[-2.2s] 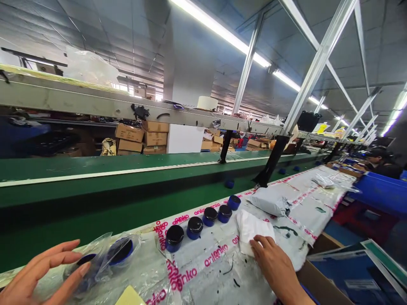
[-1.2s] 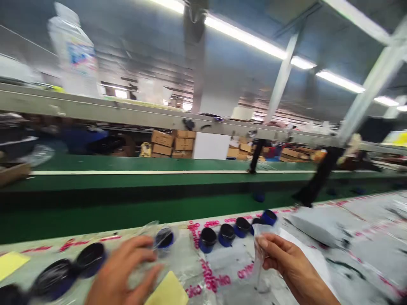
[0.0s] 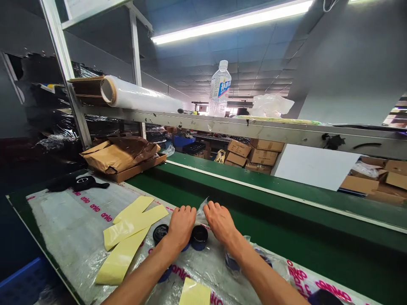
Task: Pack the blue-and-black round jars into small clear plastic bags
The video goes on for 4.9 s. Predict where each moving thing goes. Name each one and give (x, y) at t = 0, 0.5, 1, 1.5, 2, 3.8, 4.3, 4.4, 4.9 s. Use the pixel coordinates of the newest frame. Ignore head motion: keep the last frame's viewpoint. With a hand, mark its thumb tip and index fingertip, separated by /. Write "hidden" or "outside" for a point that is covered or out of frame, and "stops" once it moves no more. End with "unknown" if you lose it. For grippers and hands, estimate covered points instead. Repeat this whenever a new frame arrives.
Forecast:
blue-and-black round jar: (199, 237) (199, 237) (199, 237) (205, 232) (204, 229) (223, 238) stops
small clear plastic bag: (202, 216) (205, 226) (206, 228) (206, 228) (204, 225) (225, 236) stops
left hand: (191, 219)/(192, 216) (194, 228)/(191, 228) (195, 229)/(193, 228) (197, 239)/(193, 238) (201, 232)/(195, 234) unknown
right hand: (211, 215)/(206, 214) (215, 235)/(211, 236) (214, 237)/(213, 240) (215, 242)/(213, 244) (212, 244)/(211, 246) unknown

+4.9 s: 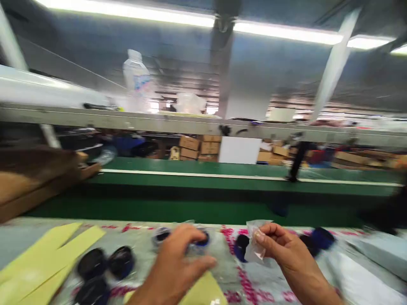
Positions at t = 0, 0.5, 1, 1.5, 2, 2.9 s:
blue-and-black round jar: (121, 262) (121, 262) (121, 262) (121, 262) (116, 271) (128, 253)
small clear plastic bag: (257, 241) (130, 259) (111, 237) (112, 253) (112, 260) (124, 244)
left hand: (206, 257)/(201, 242) (134, 250)/(125, 258) (86, 257)/(102, 248) (93, 274)/(102, 274) (90, 288)/(101, 283) (111, 264)/(118, 261)
right hand: (254, 236)/(257, 239) (129, 247)/(144, 242) (136, 229)/(130, 230) (134, 249)/(132, 253) (132, 267)/(132, 270) (134, 262)/(135, 263)

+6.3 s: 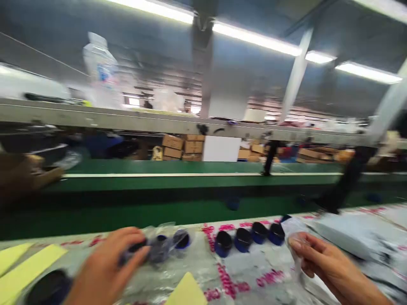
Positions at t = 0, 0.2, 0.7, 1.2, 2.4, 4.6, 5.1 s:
blue-and-black round jar: (50, 290) (50, 290) (50, 290) (50, 290) (39, 296) hidden hidden
small clear plastic bag: (296, 247) (191, 243) (30, 283) (26, 288) (30, 295) hidden hidden
left hand: (150, 254)/(146, 244) (182, 296)/(175, 248) (9, 300)/outside outside outside unknown
right hand: (291, 240)/(293, 252) (185, 245)/(194, 252) (66, 266)/(74, 266) (67, 271)/(69, 270) (64, 293)/(68, 291) (323, 273)/(316, 273) (324, 270)/(326, 279)

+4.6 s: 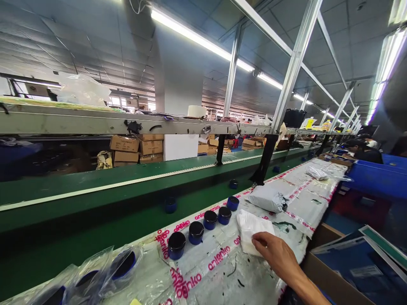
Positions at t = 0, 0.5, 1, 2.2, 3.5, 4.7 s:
small clear plastic bag: (254, 232) (253, 234) (261, 236) outside hidden hidden
right hand: (255, 240)/(252, 241) (255, 238)/(257, 244) (269, 236)/(269, 238) outside outside outside

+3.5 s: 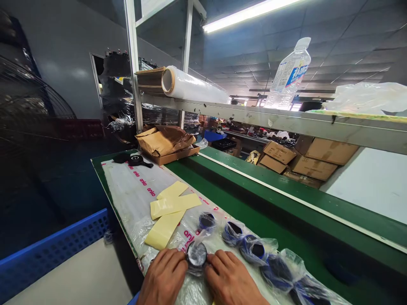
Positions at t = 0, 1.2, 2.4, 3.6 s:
blue-and-black round jar: (196, 256) (198, 262) (203, 267) (216, 243)
small clear plastic bag: (196, 257) (201, 252) (204, 266) (216, 239)
left hand: (182, 266)/(189, 269) (191, 240)/(192, 246) (208, 255)/(210, 264) (217, 253)/(212, 225)
right hand: (205, 275)/(209, 275) (218, 226)/(216, 229) (220, 231)/(218, 208) (227, 226)/(225, 232)

